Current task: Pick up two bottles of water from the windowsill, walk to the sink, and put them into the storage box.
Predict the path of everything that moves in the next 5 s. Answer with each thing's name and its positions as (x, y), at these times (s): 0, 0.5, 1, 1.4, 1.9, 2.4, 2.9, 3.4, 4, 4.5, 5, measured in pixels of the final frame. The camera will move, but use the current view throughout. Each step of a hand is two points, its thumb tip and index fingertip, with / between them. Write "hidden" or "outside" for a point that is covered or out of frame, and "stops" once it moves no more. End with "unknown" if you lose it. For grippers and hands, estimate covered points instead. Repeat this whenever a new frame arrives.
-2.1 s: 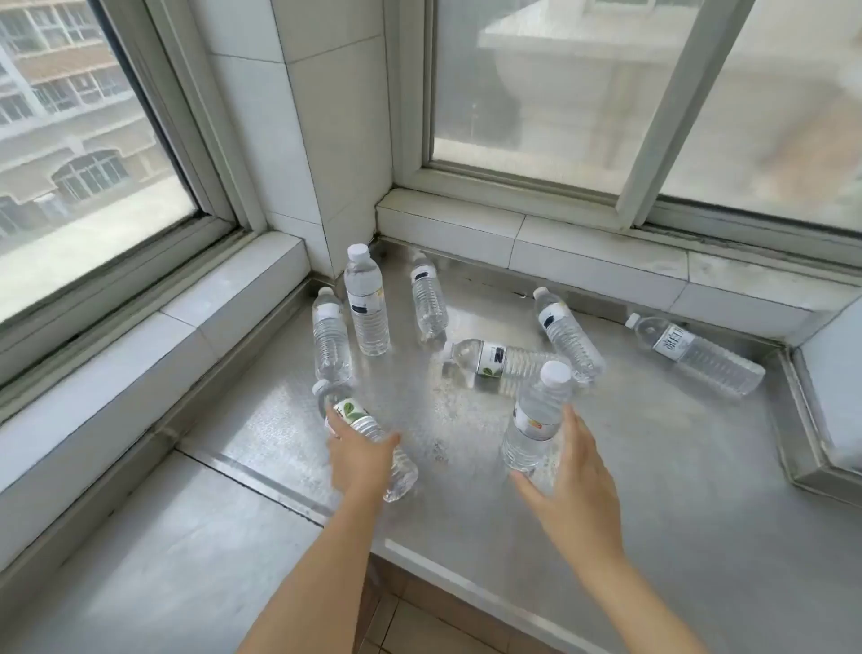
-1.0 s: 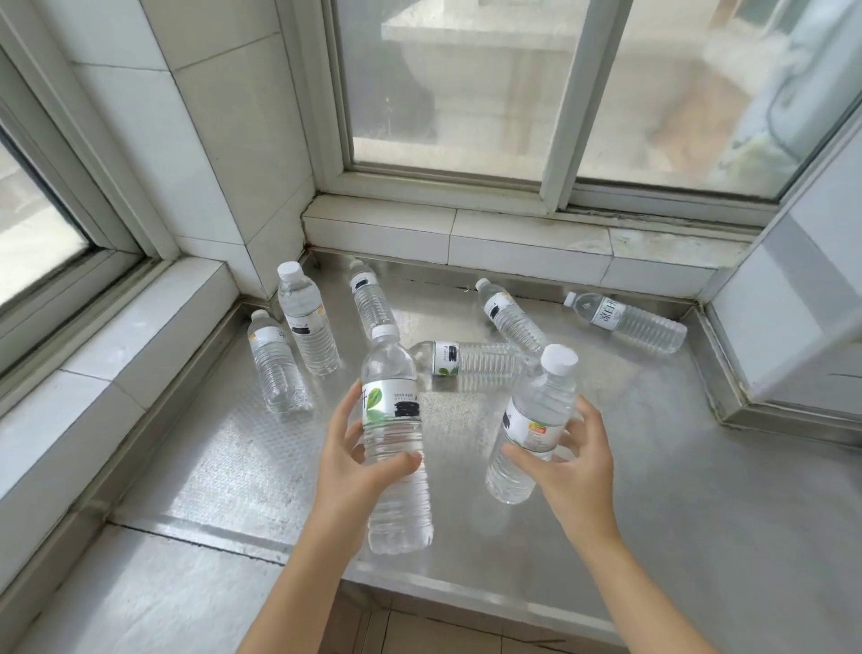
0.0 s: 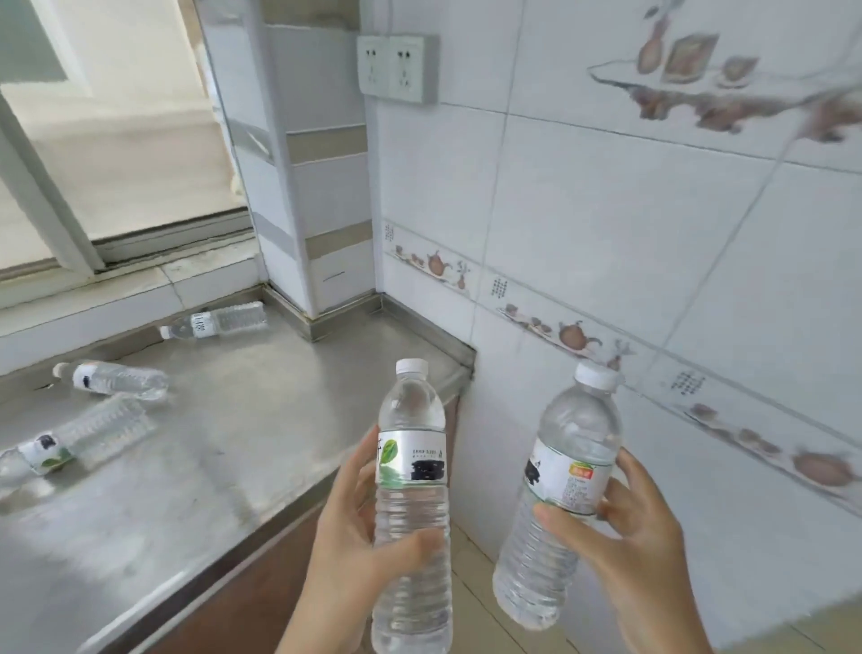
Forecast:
clear water bottle with white cap: (411, 512) outside outside outside outside hidden outside hidden hidden hidden hidden
clear water bottle with white cap: (560, 496) outside hidden hidden hidden hidden hidden hidden hidden hidden hidden
left hand: (443, 558)/(397, 431) outside outside outside unknown
right hand: (529, 529)/(579, 443) outside unknown

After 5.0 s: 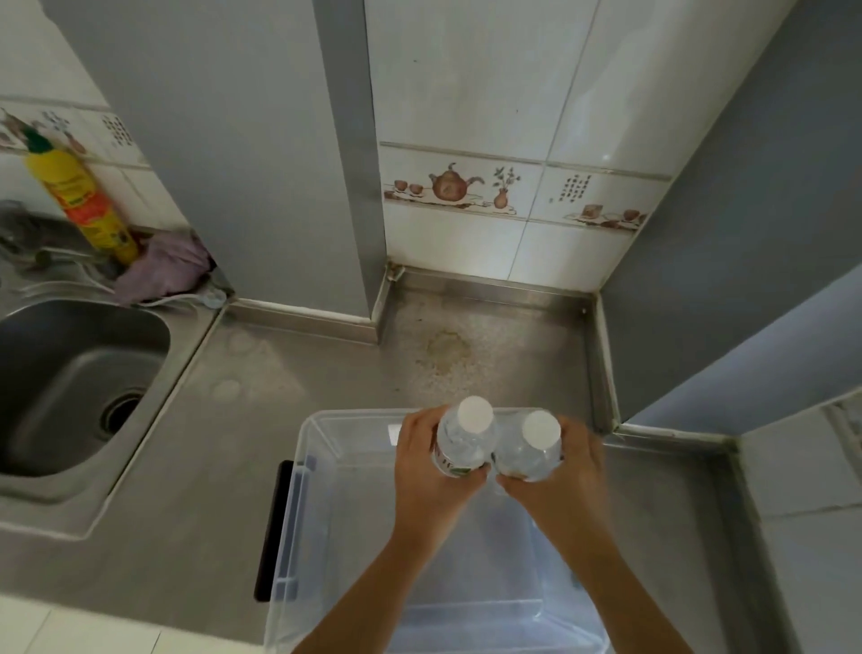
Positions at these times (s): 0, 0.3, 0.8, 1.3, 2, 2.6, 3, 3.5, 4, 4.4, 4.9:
left hand: (492, 467)/(457, 414) (504, 464)/(464, 405) (506, 483)/(452, 413) (500, 498)/(483, 447) outside unknown
right hand: (498, 480)/(540, 421) (495, 475)/(549, 418) (494, 479)/(555, 409) (575, 517)/(610, 465) unknown

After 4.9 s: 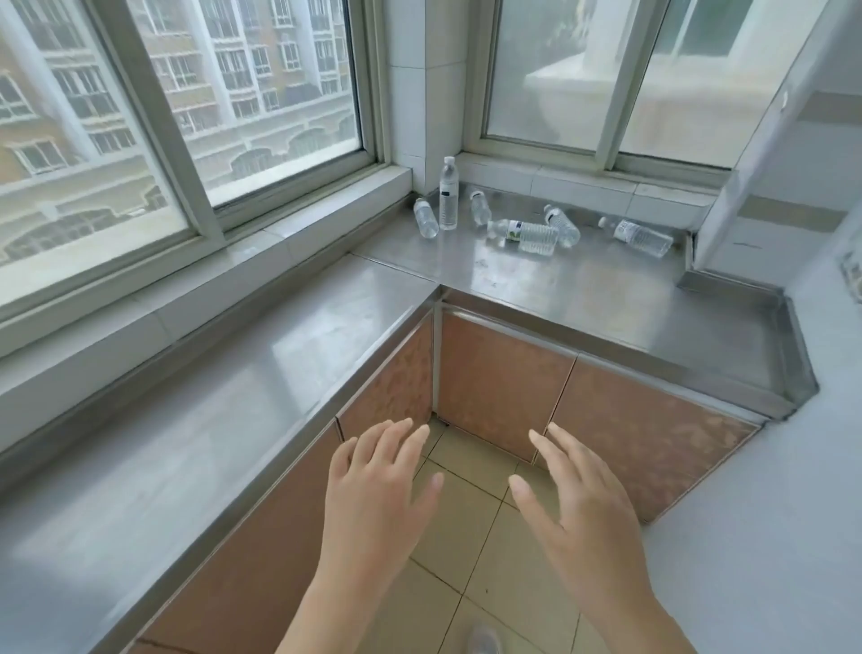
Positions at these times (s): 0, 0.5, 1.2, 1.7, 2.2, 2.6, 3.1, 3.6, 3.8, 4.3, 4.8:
clear water bottle with white cap: (448, 194) (448, 194) (448, 194) (448, 194) (448, 194) (448, 194) (448, 198) (441, 187) (435, 182) (428, 201) (392, 262)
clear water bottle with white cap: (524, 235) (524, 235) (524, 235) (524, 235) (524, 235) (517, 228) (492, 204) (479, 191) (475, 186) (469, 198) (420, 242)
left hand: (433, 481)/(422, 442) (478, 327)/(466, 312) (482, 225)/(474, 225) (484, 215)/(475, 215) (482, 223)/(474, 223) (468, 204)/(447, 187) (460, 203)/(445, 195) (454, 189)/(432, 183) (450, 186)/(428, 175) (450, 202)/(413, 190) (417, 252)/(362, 250)
right hand: (519, 483)/(527, 435) (538, 307)/(540, 291) (522, 218)/(526, 220) (512, 230)/(516, 216) (521, 248)/(517, 228) (516, 236)/(511, 223) (484, 211)/(489, 197) (473, 198)/(484, 179) (468, 193)/(478, 173) (464, 209)/(464, 180) (421, 257)/(398, 220)

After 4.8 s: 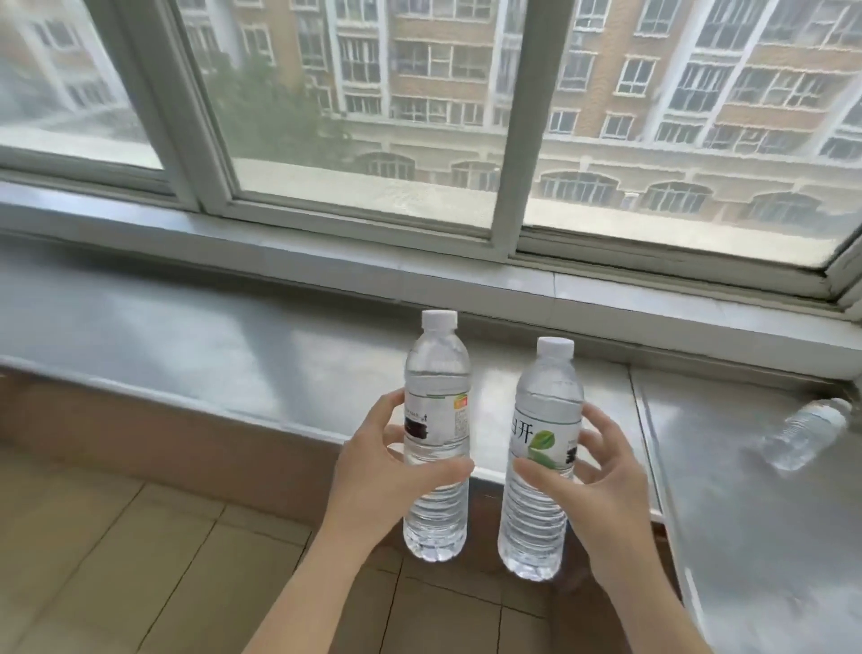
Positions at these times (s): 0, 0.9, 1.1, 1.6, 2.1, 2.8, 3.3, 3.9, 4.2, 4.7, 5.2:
clear water bottle with white cap: (436, 437) outside outside hidden hidden hidden hidden hidden hidden hidden hidden
clear water bottle with white cap: (541, 460) outside outside outside hidden hidden hidden hidden hidden hidden hidden
left hand: (479, 467)/(423, 388) outside outside unknown
right hand: (513, 478)/(565, 401) outside outside outside unknown

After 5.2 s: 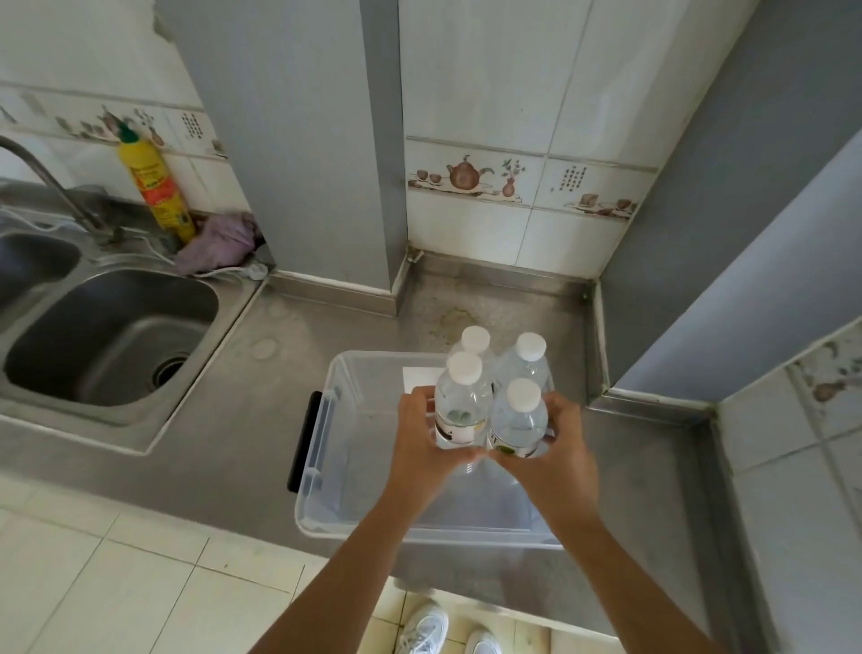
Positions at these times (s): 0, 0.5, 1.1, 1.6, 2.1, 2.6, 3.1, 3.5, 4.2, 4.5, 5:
clear water bottle with white cap: (462, 414) (472, 431) (473, 431) (473, 431) hidden hidden hidden hidden hidden hidden hidden
left hand: (493, 455)/(453, 395) (495, 477)/(459, 416) (516, 455)/(514, 406) outside/(693, 601) unknown
right hand: (483, 449)/(536, 402) (496, 467)/(545, 411) (579, 485)/(617, 436) outside unknown

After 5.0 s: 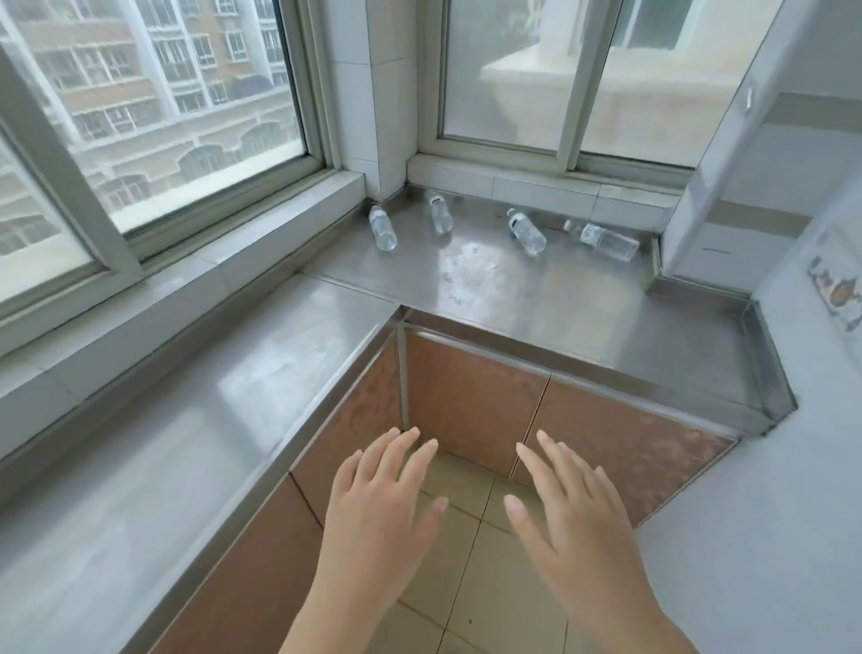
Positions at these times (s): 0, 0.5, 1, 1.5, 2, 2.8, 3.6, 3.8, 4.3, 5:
clear water bottle with white cap: (525, 232) (525, 232) (525, 232) (525, 232) (523, 226) (541, 208) (560, 182) (560, 190) (616, 235) outside
clear water bottle with white cap: (603, 240) (603, 240) (603, 240) (603, 240) (598, 240) (597, 221) (595, 197) (598, 209) (653, 273) outside
left hand: (441, 513)/(432, 461) (473, 321)/(466, 300) (520, 246)/(515, 229) (551, 249)/(537, 235) (542, 233)/(532, 219) (555, 215)/(537, 192) (566, 186)/(566, 168) (566, 190)/(569, 176) (615, 242)/(646, 219) outside
right hand: (515, 492)/(518, 455) (524, 299)/(527, 287) (555, 241)/(562, 241) (581, 234)/(589, 227) (596, 248)/(602, 228) (594, 227)/(597, 212) (576, 204)/(606, 178) (577, 211)/(617, 190) (629, 261)/(702, 256) outside

